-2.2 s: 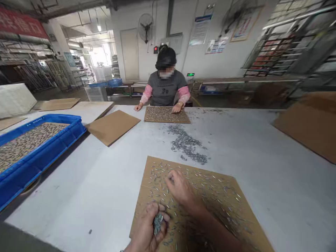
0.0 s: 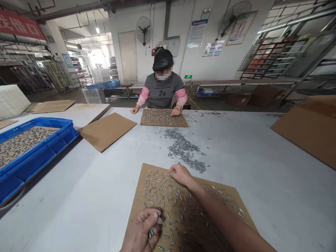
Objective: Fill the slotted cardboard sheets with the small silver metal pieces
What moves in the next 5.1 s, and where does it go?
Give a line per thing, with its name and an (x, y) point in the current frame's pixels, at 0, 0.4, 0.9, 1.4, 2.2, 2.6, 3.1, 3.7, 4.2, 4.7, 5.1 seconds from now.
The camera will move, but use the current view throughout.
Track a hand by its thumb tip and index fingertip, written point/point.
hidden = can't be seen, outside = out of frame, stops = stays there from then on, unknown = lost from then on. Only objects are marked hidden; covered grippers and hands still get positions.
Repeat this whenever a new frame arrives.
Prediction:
handful of small silver metal pieces: (152, 230) (151, 234) outside (144, 237) (144, 233) (138, 216) (140, 218) (146, 228) (141, 221) (139, 221) (139, 221)
left hand: (157, 211)/(158, 214) (159, 214)/(156, 219) (173, 243)/(170, 245) (149, 217)/(149, 222) (149, 213)/(149, 218) (143, 198)/(143, 199) (144, 199)/(144, 202) (140, 196)/(153, 205) (141, 199)/(146, 205) (141, 201)/(144, 206) (141, 201)/(143, 206)
right hand: (172, 174)/(169, 175) (174, 182)/(173, 184) (178, 233)/(177, 243) (161, 170)/(161, 174) (151, 212)/(149, 217) (155, 169)/(152, 170) (156, 170)/(154, 172) (146, 215)/(148, 222) (150, 175)/(151, 180) (148, 169)/(148, 172) (153, 169)/(153, 172)

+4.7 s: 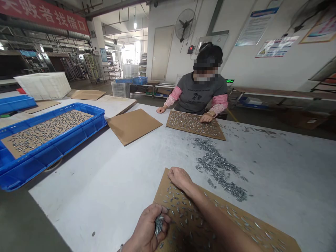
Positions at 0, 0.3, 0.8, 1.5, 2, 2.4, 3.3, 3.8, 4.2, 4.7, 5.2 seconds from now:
handful of small silver metal pieces: (159, 224) (158, 223) (159, 224) (165, 231) (164, 230) (161, 230) outside outside outside outside outside
left hand: (163, 204)/(164, 210) (162, 204)/(163, 210) (163, 204)/(165, 210) (164, 203)/(173, 220) (169, 208)/(170, 221) (167, 210)/(168, 214) outside unknown
right hand: (170, 173)/(170, 176) (176, 174)/(175, 177) (176, 178)/(176, 182) (169, 213)/(169, 220) (172, 205)/(173, 214) (176, 174)/(175, 178) outside (174, 226)/(171, 232) (167, 201)/(166, 205) outside (163, 220)/(162, 225)

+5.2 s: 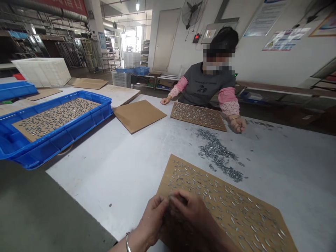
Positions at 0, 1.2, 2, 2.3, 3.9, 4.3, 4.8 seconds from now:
handful of small silver metal pieces: (165, 219) (167, 216) (162, 206) (162, 209) (177, 235) (169, 232) (169, 229)
left hand: (170, 198)/(167, 206) (166, 186)/(175, 200) (167, 190)/(165, 197) (166, 190)/(166, 197) (180, 214)/(177, 225) (175, 210)/(175, 222) (176, 209)/(174, 220)
right hand: (172, 193)/(170, 198) (172, 207)/(170, 212) (174, 165)/(174, 169) (176, 165)/(176, 165) (183, 221)/(180, 226) (185, 189)/(184, 194) (182, 186)/(181, 191)

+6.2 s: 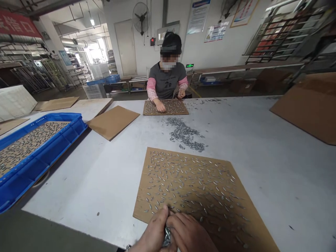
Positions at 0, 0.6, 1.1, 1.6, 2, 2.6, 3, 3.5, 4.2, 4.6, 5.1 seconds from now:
handful of small silver metal pieces: (167, 237) (163, 222) (158, 217) (168, 225) (171, 227) (166, 219) (181, 233) (178, 229) (167, 221) (178, 227) (175, 225)
left hand: (166, 202)/(175, 222) (168, 201)/(167, 211) (162, 198)/(164, 205) (168, 196)/(173, 208) (178, 206)/(177, 214) (171, 202)/(173, 208) (182, 203)/(193, 219) (186, 216)/(189, 218) (178, 209)/(175, 208) (187, 213)/(183, 213) (182, 209)/(179, 213)
right hand: (174, 228)/(167, 231) (173, 203)/(173, 209) (176, 176)/(173, 180) (173, 222)/(167, 223) (186, 198)/(184, 205) (189, 183)/(189, 186) (182, 232)/(181, 233) (190, 190)/(190, 199) (183, 186)/(184, 194) (196, 211)/(193, 217) (200, 178)/(201, 184)

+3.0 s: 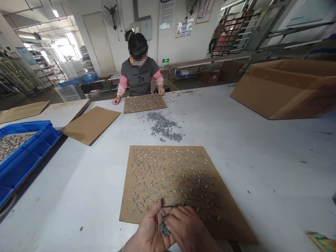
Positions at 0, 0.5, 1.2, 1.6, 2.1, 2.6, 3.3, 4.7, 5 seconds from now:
handful of small silver metal pieces: (164, 228) (162, 225) (152, 220) (161, 223) (159, 222) (159, 222) (159, 220) (164, 228) (166, 225)
left hand: (164, 198)/(174, 210) (168, 210)/(171, 210) (160, 206)/(159, 204) (168, 207)/(165, 207) (163, 204)/(162, 208) (168, 208)/(164, 207) (163, 207)/(165, 207) (174, 214)/(170, 216) (175, 209)/(171, 215)
right hand: (167, 225)/(166, 226) (171, 183)/(171, 191) (164, 180)/(167, 188) (177, 202)/(175, 208) (180, 168)/(181, 174) (178, 189)/(180, 196) (179, 165)/(180, 170) (178, 220)/(175, 223) (189, 198)/(190, 205)

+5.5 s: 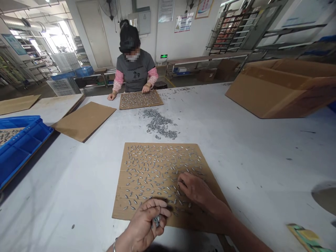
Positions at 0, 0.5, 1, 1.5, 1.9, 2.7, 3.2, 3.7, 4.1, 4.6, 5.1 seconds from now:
handful of small silver metal pieces: (156, 220) (156, 226) (155, 220) (162, 236) (162, 226) (159, 222) (157, 222) (162, 224) (159, 219) (169, 228) (165, 222)
left hand: (163, 207)/(162, 205) (164, 207)/(160, 211) (159, 200)/(161, 207) (163, 203)/(172, 223) (170, 208)/(166, 217) (168, 204)/(164, 211) (166, 204)/(164, 212) (170, 205)/(166, 212) (167, 202)/(162, 208) (170, 199)/(174, 208) (168, 202)/(167, 213)
right hand: (181, 181)/(182, 187) (175, 184)/(176, 191) (171, 187)/(170, 193) (162, 225)/(159, 223) (173, 211)/(166, 215) (189, 174)/(188, 177) (189, 175)/(189, 181) (193, 165)/(193, 171) (185, 163)/(184, 167) (170, 220)/(165, 214) (172, 210)/(170, 217)

